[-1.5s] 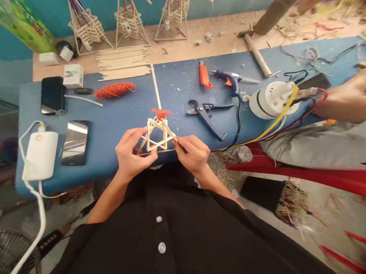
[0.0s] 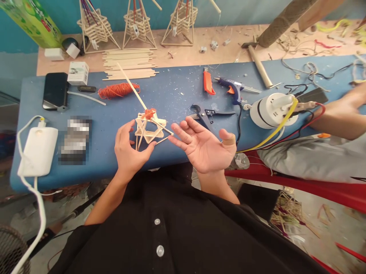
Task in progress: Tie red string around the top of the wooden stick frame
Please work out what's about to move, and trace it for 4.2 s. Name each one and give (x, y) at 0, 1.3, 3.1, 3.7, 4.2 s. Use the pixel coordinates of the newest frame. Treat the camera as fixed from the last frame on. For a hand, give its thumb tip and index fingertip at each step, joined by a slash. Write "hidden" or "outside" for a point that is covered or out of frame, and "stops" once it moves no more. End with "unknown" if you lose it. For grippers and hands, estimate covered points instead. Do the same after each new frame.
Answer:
left hand: (152, 141)/(136, 124) (152, 145)/(151, 143) (148, 149)/(144, 134) (142, 148)/(148, 138) (144, 149)/(139, 135)
right hand: (226, 129)/(191, 118) (202, 173)/(166, 141) (205, 144)/(164, 135) (198, 137)/(156, 133) (199, 140)/(159, 136)

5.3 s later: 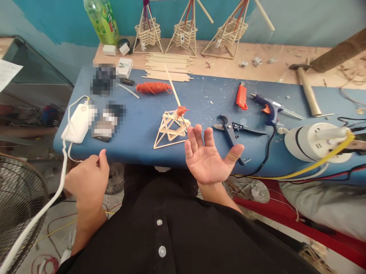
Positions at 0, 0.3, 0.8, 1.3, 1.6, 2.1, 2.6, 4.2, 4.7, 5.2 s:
bundle of red string: (153, 88) (153, 88) (155, 86) (116, 76) (109, 135) (123, 175) (147, 180) (121, 186) (114, 173) (115, 186)
length of red string: hidden hidden hidden hidden hidden hidden hidden (323, 178) (268, 231) (180, 208)
left hand: (102, 152)/(101, 165) (115, 132)/(113, 123) (149, 94)/(149, 87) (123, 88)/(115, 75) (119, 142)/(122, 119) (136, 177)/(135, 154) (162, 194)/(156, 166) (124, 201)/(135, 176) (118, 182)/(127, 169) (117, 195)/(127, 181)
right hand: (237, 145)/(211, 130) (246, 146)/(215, 141) (224, 144)/(206, 149) (229, 162)/(206, 162) (157, 178)/(161, 150) (151, 200)/(152, 194) (157, 180)/(159, 176) unknown

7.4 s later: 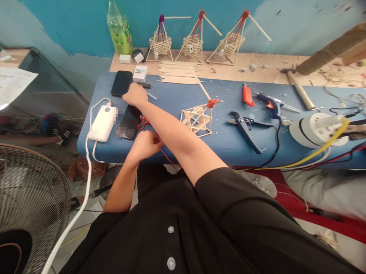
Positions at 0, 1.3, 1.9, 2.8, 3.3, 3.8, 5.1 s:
small black blade: hidden (165, 145) (164, 143) (166, 141) (170, 138) (115, 76) hidden
left hand: (162, 143)/(157, 148) (159, 142)/(159, 144) (163, 145)/(162, 146) stops
right hand: (127, 97)/(129, 93) (169, 147)/(165, 148) (165, 141)/(163, 145) (167, 141)/(165, 144) (174, 140)/(172, 142) (122, 79)/(124, 86) (143, 164)/(148, 168)

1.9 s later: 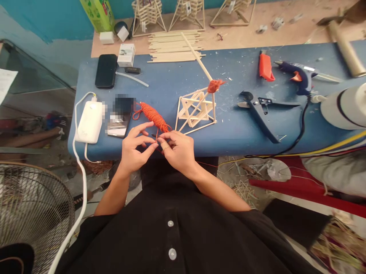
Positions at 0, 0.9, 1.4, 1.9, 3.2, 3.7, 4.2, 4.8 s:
bundle of red string: (154, 116) (154, 116) (154, 116) (154, 116) (154, 116) (154, 116) (164, 111) (156, 80)
small black blade: (158, 140) (160, 138) (162, 135) (81, 65) hidden hidden hidden hidden
right hand: (159, 138)/(157, 141) (161, 137)/(159, 140) (168, 137)/(165, 140) (90, 69)/(96, 78) (129, 173)/(137, 174) (179, 170)/(172, 155) (221, 154)/(214, 150) (207, 164)/(200, 152)

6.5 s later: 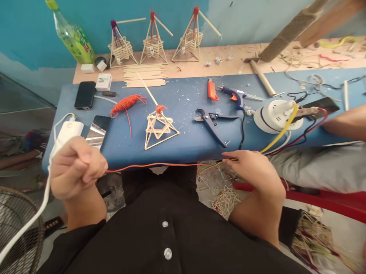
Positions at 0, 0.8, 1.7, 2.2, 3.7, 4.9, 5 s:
length of red string: (163, 164) (154, 162) (158, 157) (166, 146) (169, 148) (175, 142) (176, 141)
left hand: (90, 161)/(91, 163) (146, 124)/(148, 125) (146, 110)/(147, 116) (149, 97)/(156, 96) (164, 98)/(164, 99) (162, 97)/(147, 79) (162, 101)/(147, 79)
right hand: (221, 158)/(216, 158) (159, 94)/(157, 99) (164, 101)/(168, 101) (157, 96)/(165, 95) (155, 101)/(169, 97) (152, 95)/(160, 99) (155, 95)/(159, 98)

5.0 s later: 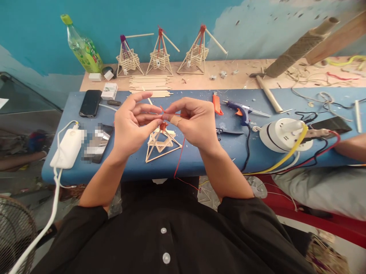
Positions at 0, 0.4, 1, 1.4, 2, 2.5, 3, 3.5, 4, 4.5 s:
length of red string: (178, 162) (179, 164) (176, 160) (176, 158) (180, 153) (180, 151) (180, 151) (179, 150) (180, 153) (182, 154)
left hand: (166, 120)/(152, 97) (161, 119)/(149, 98) (164, 122)/(149, 109) (163, 121)/(149, 103) (149, 124)/(139, 110) (147, 132)/(140, 118) (148, 130)/(132, 129) (155, 114)/(140, 110) (165, 115)/(146, 97) (163, 119)/(145, 102)
right hand: (159, 114)/(164, 116) (165, 118)/(162, 122) (157, 117)/(161, 115) (156, 116)/(162, 114) (169, 119)/(177, 122) (173, 120)/(177, 122) (175, 117)/(178, 119) (171, 115)/(176, 116) (159, 120)/(160, 115) (168, 121)/(169, 121)

